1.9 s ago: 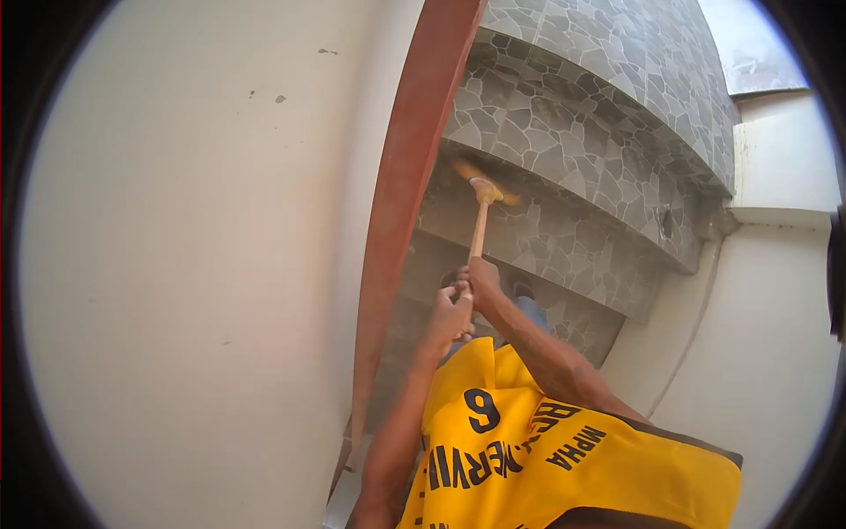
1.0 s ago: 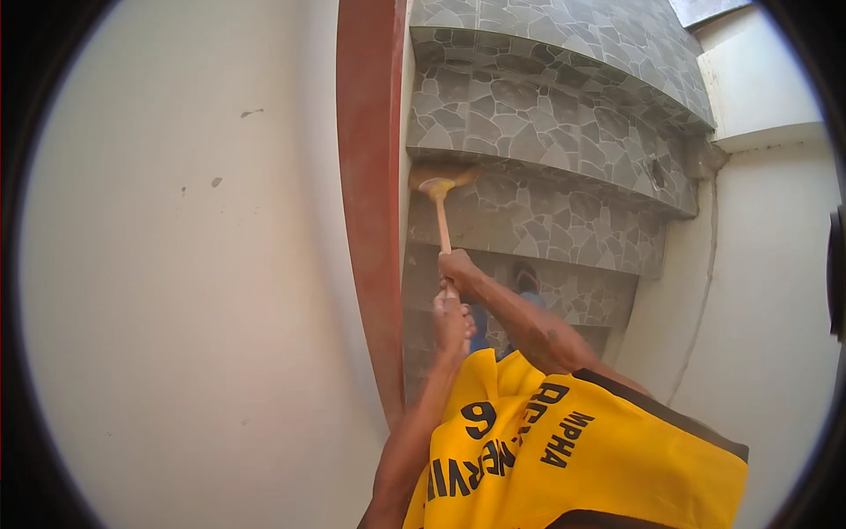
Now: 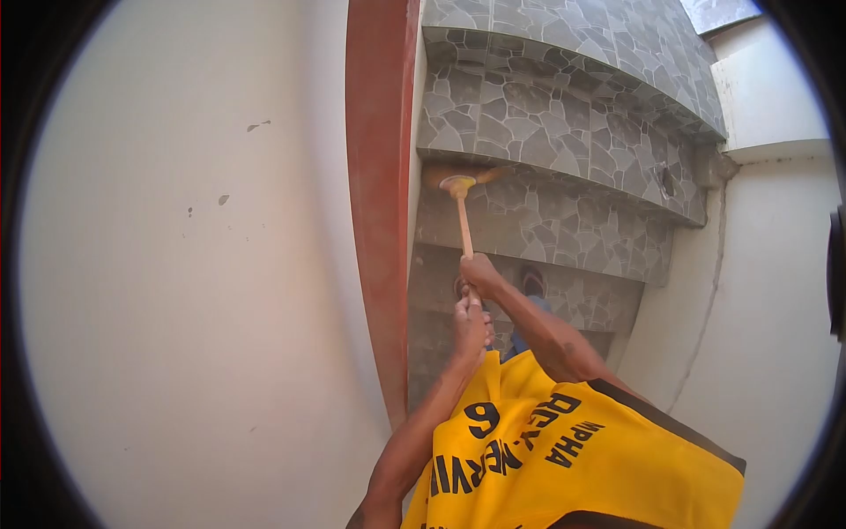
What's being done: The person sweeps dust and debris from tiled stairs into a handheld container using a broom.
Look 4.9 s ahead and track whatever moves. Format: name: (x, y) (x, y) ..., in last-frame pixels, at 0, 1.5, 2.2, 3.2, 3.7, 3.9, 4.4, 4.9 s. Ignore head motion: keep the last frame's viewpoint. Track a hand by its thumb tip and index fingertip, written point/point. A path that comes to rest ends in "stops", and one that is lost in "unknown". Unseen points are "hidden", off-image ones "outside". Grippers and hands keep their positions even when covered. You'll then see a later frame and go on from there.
soft broom with orange handle: (463, 216) (470, 219) (478, 230) (473, 215) (477, 227) (482, 213) (470, 224) (465, 242)
left hand: (480, 299)/(483, 299) (495, 321)/(491, 314) (383, 264)/(365, 235) (401, 232)/(372, 209) stops
right hand: (465, 257)/(464, 271) (478, 264)/(473, 275) (496, 260)/(495, 271) (473, 243)/(471, 256) (485, 264)/(493, 266) (479, 245)/(482, 253) (468, 259)/(471, 271) (464, 279)/(466, 288)

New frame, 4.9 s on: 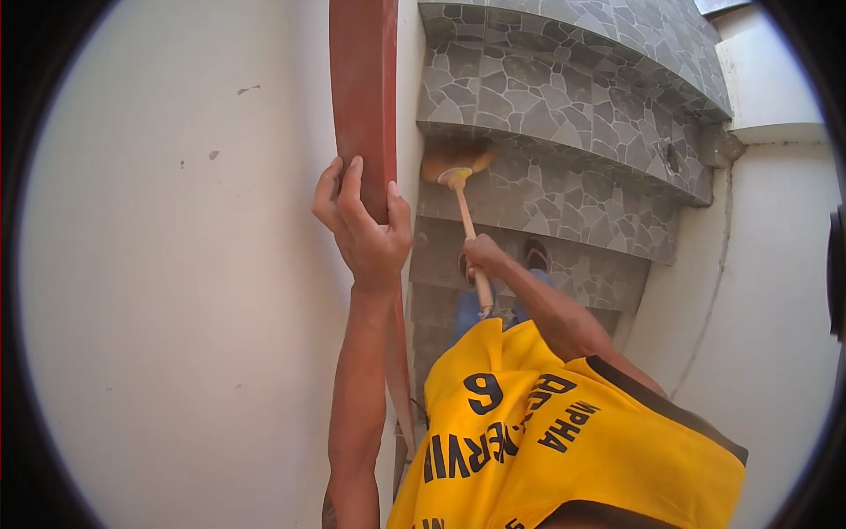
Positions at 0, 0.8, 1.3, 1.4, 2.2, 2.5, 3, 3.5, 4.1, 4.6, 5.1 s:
soft broom with orange handle: (464, 210) (475, 249) (473, 198) (477, 220) (478, 199) (479, 236) (470, 205) (465, 211) (504, 233) (622, 206) (522, 253)
left hand: (390, 187)/(359, 160) (382, 169)/(353, 145) (373, 160)/(346, 133) (376, 178)/(348, 154) (383, 185)/(352, 160) (384, 184)/(355, 157) (386, 184)/(357, 157) (386, 185)/(357, 160) (385, 182)/(356, 156) (385, 178)/(361, 152) (386, 173)/(364, 147)
right hand: (463, 248)/(466, 258) (497, 284)/(498, 291) (480, 232)/(488, 230) (494, 245)/(497, 241) (508, 239)/(507, 220) (514, 250)/(507, 245) (474, 232)/(473, 228) (468, 245)/(468, 244) (516, 263)/(518, 268) (646, 246)/(640, 245) (546, 283)/(541, 281)

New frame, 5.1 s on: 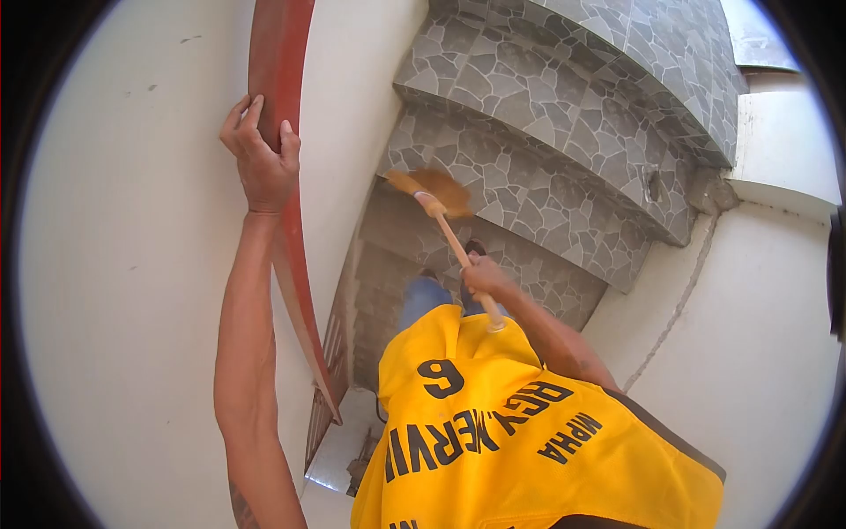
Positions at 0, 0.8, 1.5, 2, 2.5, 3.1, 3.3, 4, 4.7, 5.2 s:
soft broom with orange handle: (449, 235) (452, 230) (571, 248) (506, 216) (593, 248) (440, 178) (485, 194) (450, 182) (540, 215) (453, 178)
right hand: (466, 272)/(464, 269) (493, 263)/(486, 259) (596, 304)/(589, 297) (484, 256)/(492, 259) (605, 308)/(597, 301) (442, 216)/(443, 218) (521, 252)/(515, 248) (453, 226)/(455, 225) (515, 252)/(515, 253) (445, 222)/(458, 214)

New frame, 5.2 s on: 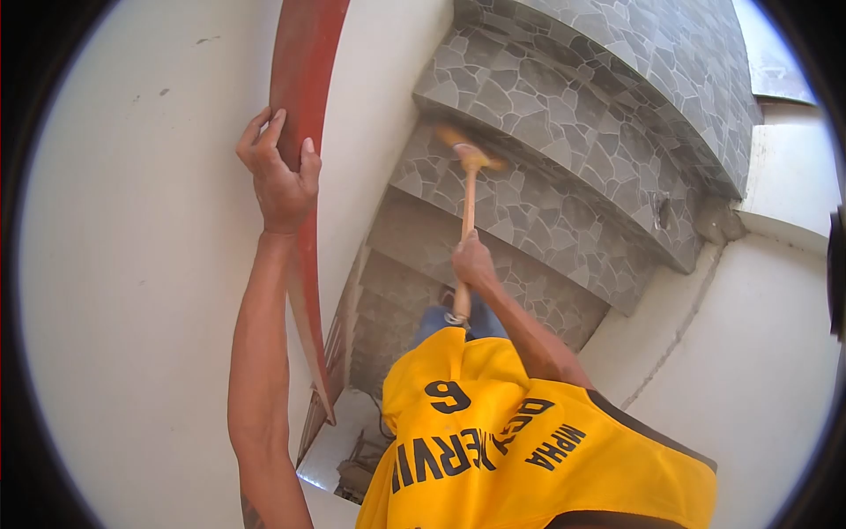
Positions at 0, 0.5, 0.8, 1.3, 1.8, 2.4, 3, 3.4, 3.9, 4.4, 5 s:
soft broom with orange handle: (469, 197) (450, 211) (439, 193) (458, 256) (420, 235) (437, 274) (455, 258) (444, 311) (440, 319) (495, 379) (555, 394)
left hand: (308, 142)/(286, 112) (309, 143)/(282, 114) (312, 144)/(289, 113) (322, 148)/(287, 117) (305, 163)/(268, 138) (299, 171)/(260, 149) (298, 174)/(259, 150) (295, 174)/(255, 151) (304, 154)/(264, 113) (302, 130)/(264, 92) (387, 256)/(370, 248)
right hand: (458, 241)/(471, 234) (464, 257)/(470, 249) (429, 220)/(425, 225) (472, 282)/(469, 292) (414, 269)/(418, 271) (441, 299)/(440, 308) (447, 280)/(445, 290) (473, 354)/(468, 364) (451, 345)/(447, 352) (487, 419)/(480, 419) (534, 418)/(529, 419)

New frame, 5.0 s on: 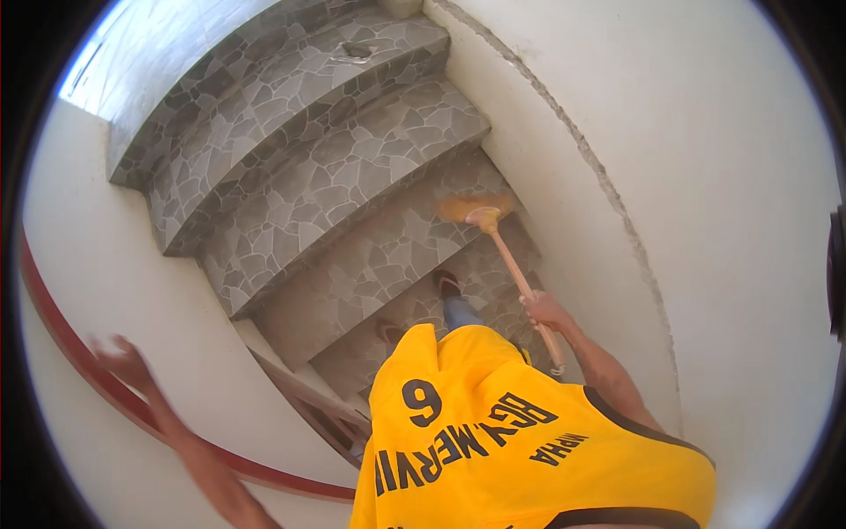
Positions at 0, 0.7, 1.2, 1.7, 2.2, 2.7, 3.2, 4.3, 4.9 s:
soft broom with orange handle: (504, 251) (514, 197) (514, 199) (509, 200) (515, 241) (525, 251) (504, 223) (513, 277) (549, 306)
left hand: (111, 335)/(91, 337) (384, 405)/(377, 395) (399, 352)/(393, 342) (398, 333)/(394, 327) (396, 355)/(391, 349) (414, 398)/(408, 393) (433, 418)/(430, 414) (418, 413)/(414, 408) (444, 408)/(441, 403)
right hand: (526, 297)/(527, 304) (557, 234)/(562, 237) (548, 239)/(550, 247) (547, 247)/(549, 255) (548, 299)/(547, 309) (547, 294)/(548, 304) (533, 269)/(535, 269) (533, 316)/(536, 306) (573, 334)/(568, 334)

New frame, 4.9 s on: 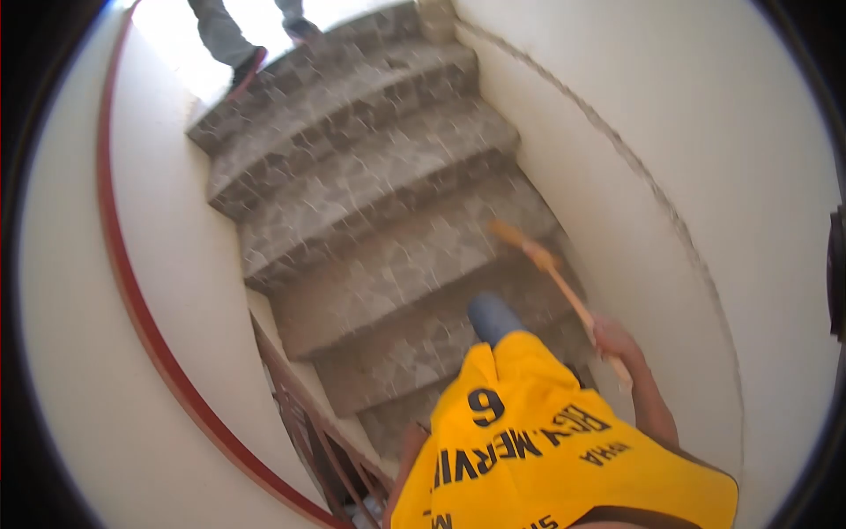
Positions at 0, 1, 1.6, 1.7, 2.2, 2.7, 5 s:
soft broom with orange handle: (562, 284) (566, 219) (586, 240) (583, 223) (578, 239) (581, 179) (338, 308)
left hand: (426, 430)/(426, 426) (600, 251)/(601, 245) (671, 235)/(672, 221) (680, 234)/(683, 218) (671, 252)/(666, 239) (644, 225)/(646, 205) (395, 345)/(376, 343)
right hand: (596, 325)/(590, 329) (548, 236)/(546, 246) (578, 256)/(574, 269) (573, 250)/(567, 259) (574, 269)/(573, 275) (572, 206)/(572, 217) (359, 332)/(363, 336)

